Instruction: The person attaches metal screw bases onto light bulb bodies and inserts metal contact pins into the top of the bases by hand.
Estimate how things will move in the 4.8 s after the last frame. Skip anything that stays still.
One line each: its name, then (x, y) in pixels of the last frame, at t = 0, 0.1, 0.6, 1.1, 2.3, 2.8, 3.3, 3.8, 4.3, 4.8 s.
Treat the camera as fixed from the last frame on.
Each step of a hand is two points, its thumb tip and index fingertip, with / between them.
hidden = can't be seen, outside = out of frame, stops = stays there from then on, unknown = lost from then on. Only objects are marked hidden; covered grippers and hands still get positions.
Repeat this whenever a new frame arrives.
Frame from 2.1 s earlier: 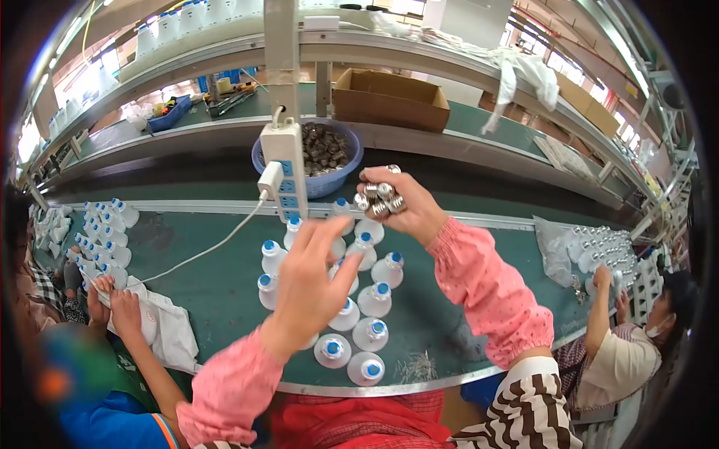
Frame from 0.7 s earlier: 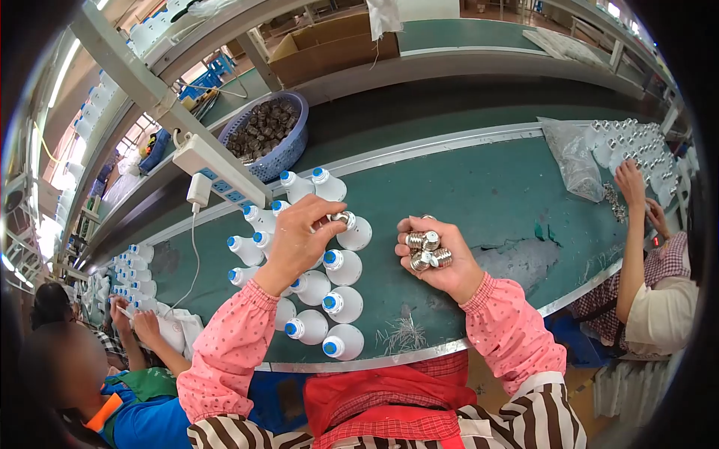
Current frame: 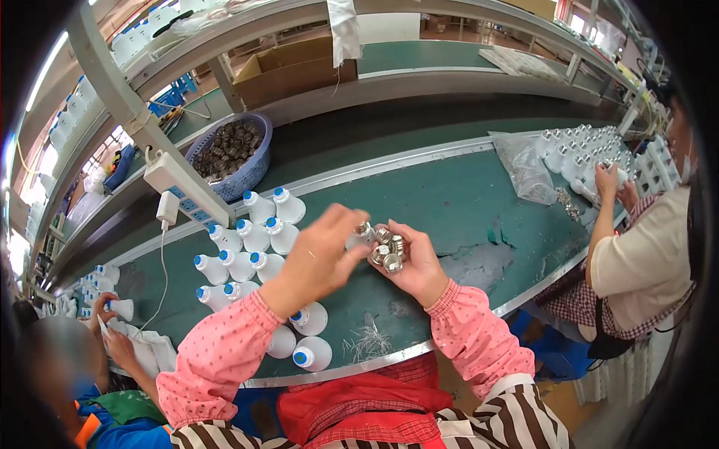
handful of metal screw bases: (388, 248) (387, 249) (364, 278) (365, 286) (346, 284) (326, 278) (321, 280) (279, 189) hidden hidden
left hand: (364, 255)/(372, 219) (375, 276)/(385, 249) (293, 277)/(296, 259) (310, 280)/(316, 265) (266, 230)/(265, 214) (278, 244)/(273, 222) (248, 294)/(254, 272) (200, 275)/(217, 261) (222, 274)/(220, 258) (252, 264)/(256, 255)
right hand: (392, 220)/(385, 226) (385, 221)/(378, 226) (358, 252)/(347, 254) (358, 265)/(348, 263) (330, 274)/(322, 269) (311, 295)/(307, 275) (306, 296)/(301, 267) (275, 199)/(276, 183) (273, 203)/(275, 187) (270, 219)/(275, 215)

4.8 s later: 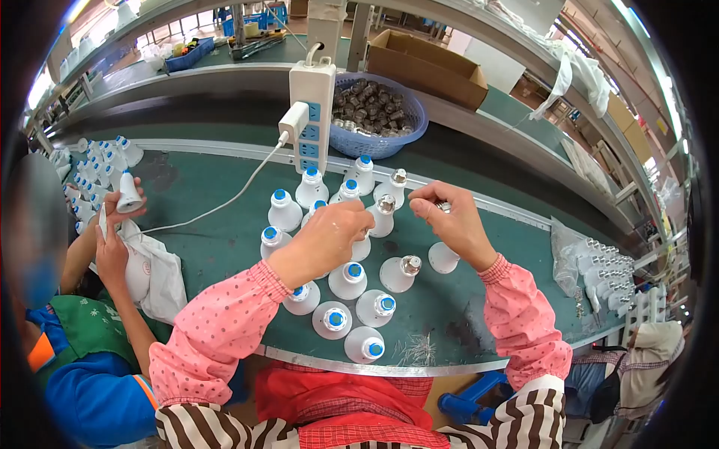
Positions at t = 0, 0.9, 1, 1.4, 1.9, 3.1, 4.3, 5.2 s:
handful of metal screw bases: hidden (449, 242) (447, 250) (409, 283) (418, 279) hidden hidden hidden
left hand: (361, 234)/(369, 227) (297, 249)/(289, 226) (271, 257)/(268, 229) (300, 258)/(301, 243) (312, 254)/(318, 250) (249, 295)/(251, 286) (411, 415)/(419, 409) (360, 402)/(362, 396)
right hand: (414, 203)/(414, 201) (454, 211)/(434, 210) (454, 227)/(439, 219) (405, 261)/(387, 254) (406, 276)/(397, 264) (355, 278)/(352, 270) (455, 400)/(445, 389) (389, 364)/(381, 348)

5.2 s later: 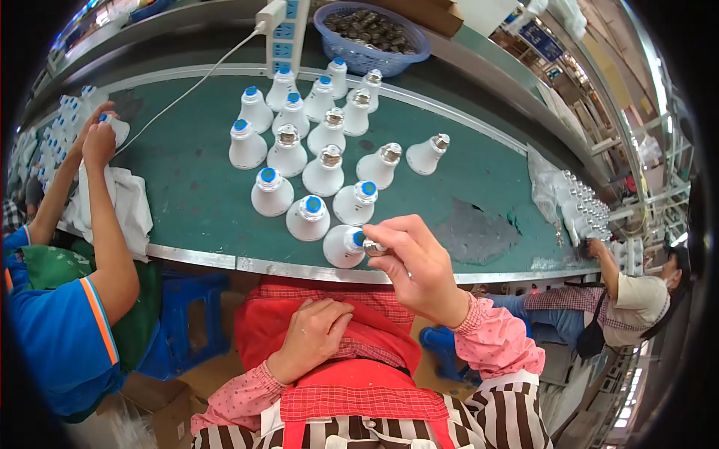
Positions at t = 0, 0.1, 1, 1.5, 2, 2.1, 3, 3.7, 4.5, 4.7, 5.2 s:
blue basket of metal bases: (371, 39) (371, 39) (371, 39) (371, 39) (371, 39) (382, 41) (387, 42) (400, 58) stops
white light bulb: (345, 246) (344, 246) (415, 237) (471, 230) stops
left hand: (347, 317)/(349, 310) (340, 314)/(343, 307) (440, 250)/(445, 222) (436, 240)/(450, 220) (374, 46)/(380, 42) (372, 58)/(376, 55) (379, 57)/(370, 53) (408, 34)/(399, 33) (286, 70)/(291, 71) (223, 129)/(235, 121) (251, 185)/(258, 168)
right hand: (378, 256)/(369, 229) (364, 253)/(352, 227) (470, 281)/(470, 274) (495, 241)/(495, 233) (384, 59)/(377, 50) (385, 60)/(378, 56) (401, 67)/(403, 64) (426, 47)/(426, 51) (368, 143)/(363, 125) (379, 175)/(372, 150) (374, 203)/(365, 180)

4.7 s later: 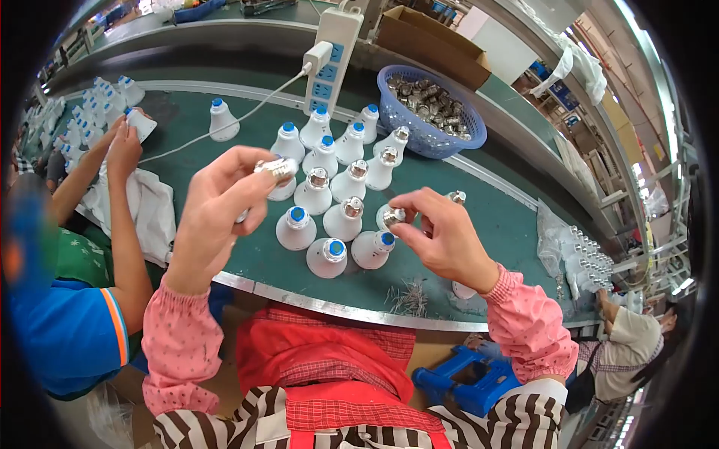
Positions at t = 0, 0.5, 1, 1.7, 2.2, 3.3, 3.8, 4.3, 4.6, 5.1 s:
left hand: (269, 172)/(278, 164) (287, 226)/(292, 209) (351, 271)/(362, 257) (255, 256)/(257, 235) (252, 226)/(253, 214) (299, 221)/(312, 204) (278, 197)/(275, 181) (221, 210)/(234, 198) (220, 206)/(231, 193) (227, 181)/(230, 164)
right hand: (398, 229)/(395, 205) (389, 252)/(385, 230) (366, 285)/(363, 249) (334, 261)/(333, 246) (415, 261)/(389, 262) (407, 302)/(384, 287) (423, 287)/(400, 267) (341, 147)/(336, 127) (325, 152)/(319, 137) (400, 100)/(403, 87)

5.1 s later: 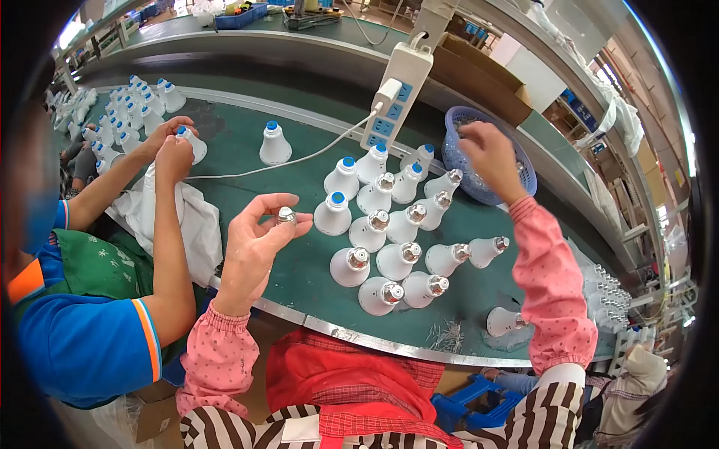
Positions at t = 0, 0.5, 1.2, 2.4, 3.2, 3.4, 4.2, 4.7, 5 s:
left hand: (294, 220)/(295, 201) (334, 208)/(345, 185) (340, 207)/(341, 184) (360, 221)/(364, 197) (335, 172)/(336, 155) (343, 164)/(344, 151) (338, 168)/(339, 147) (406, 178)/(411, 156) (451, 203)/(451, 184)
right hand: (459, 145)/(462, 131) (477, 173)/(482, 170) (463, 152)/(459, 147) (442, 186)/(434, 166) (416, 178)/(414, 162) (466, 150)/(466, 140) (485, 191)/(485, 181) (497, 154)/(488, 149) (466, 194)/(450, 177)

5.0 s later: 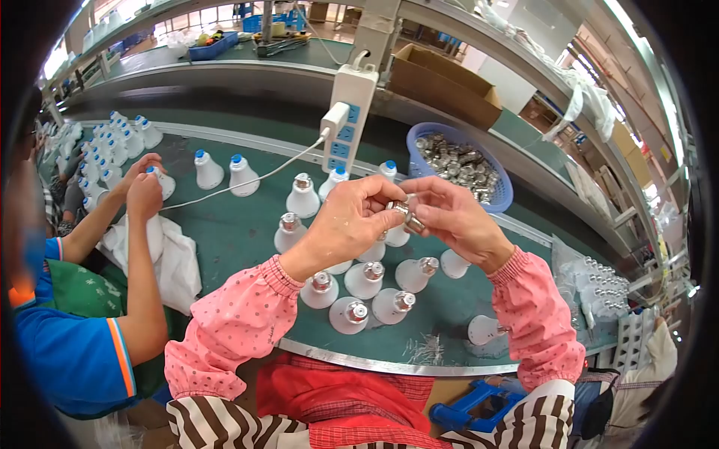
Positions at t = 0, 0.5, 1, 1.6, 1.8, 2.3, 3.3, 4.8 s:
white light bulb: (290, 235) (290, 235) (290, 235) (290, 235) (290, 235) (290, 235) (282, 269) (311, 289)
white light bulb: (302, 196) (302, 196) (302, 196) (302, 196) (302, 196) (305, 200) (311, 241) (344, 269)
white light bulb: (335, 182) (339, 186) (339, 189) (330, 185) (330, 185) (330, 185) (358, 212) (398, 236)
white light bulb: (383, 178) (383, 178) (383, 178) (382, 177) (381, 180) (381, 179) hidden (429, 227)
left hand: (401, 219)/(403, 199) (334, 172)/(338, 157) (341, 175)/(342, 170) (311, 179)/(313, 155) (291, 172)/(291, 155) (295, 163)/(313, 171) (332, 190)/(347, 204) (399, 386)/(405, 381)
right hand: (416, 209)/(402, 193) (426, 226)/(409, 213) (431, 220)/(420, 211) (395, 166)/(389, 155) (392, 167)/(388, 160) (386, 179)/(380, 169) (367, 204)/(369, 193) (484, 358)/(488, 354)

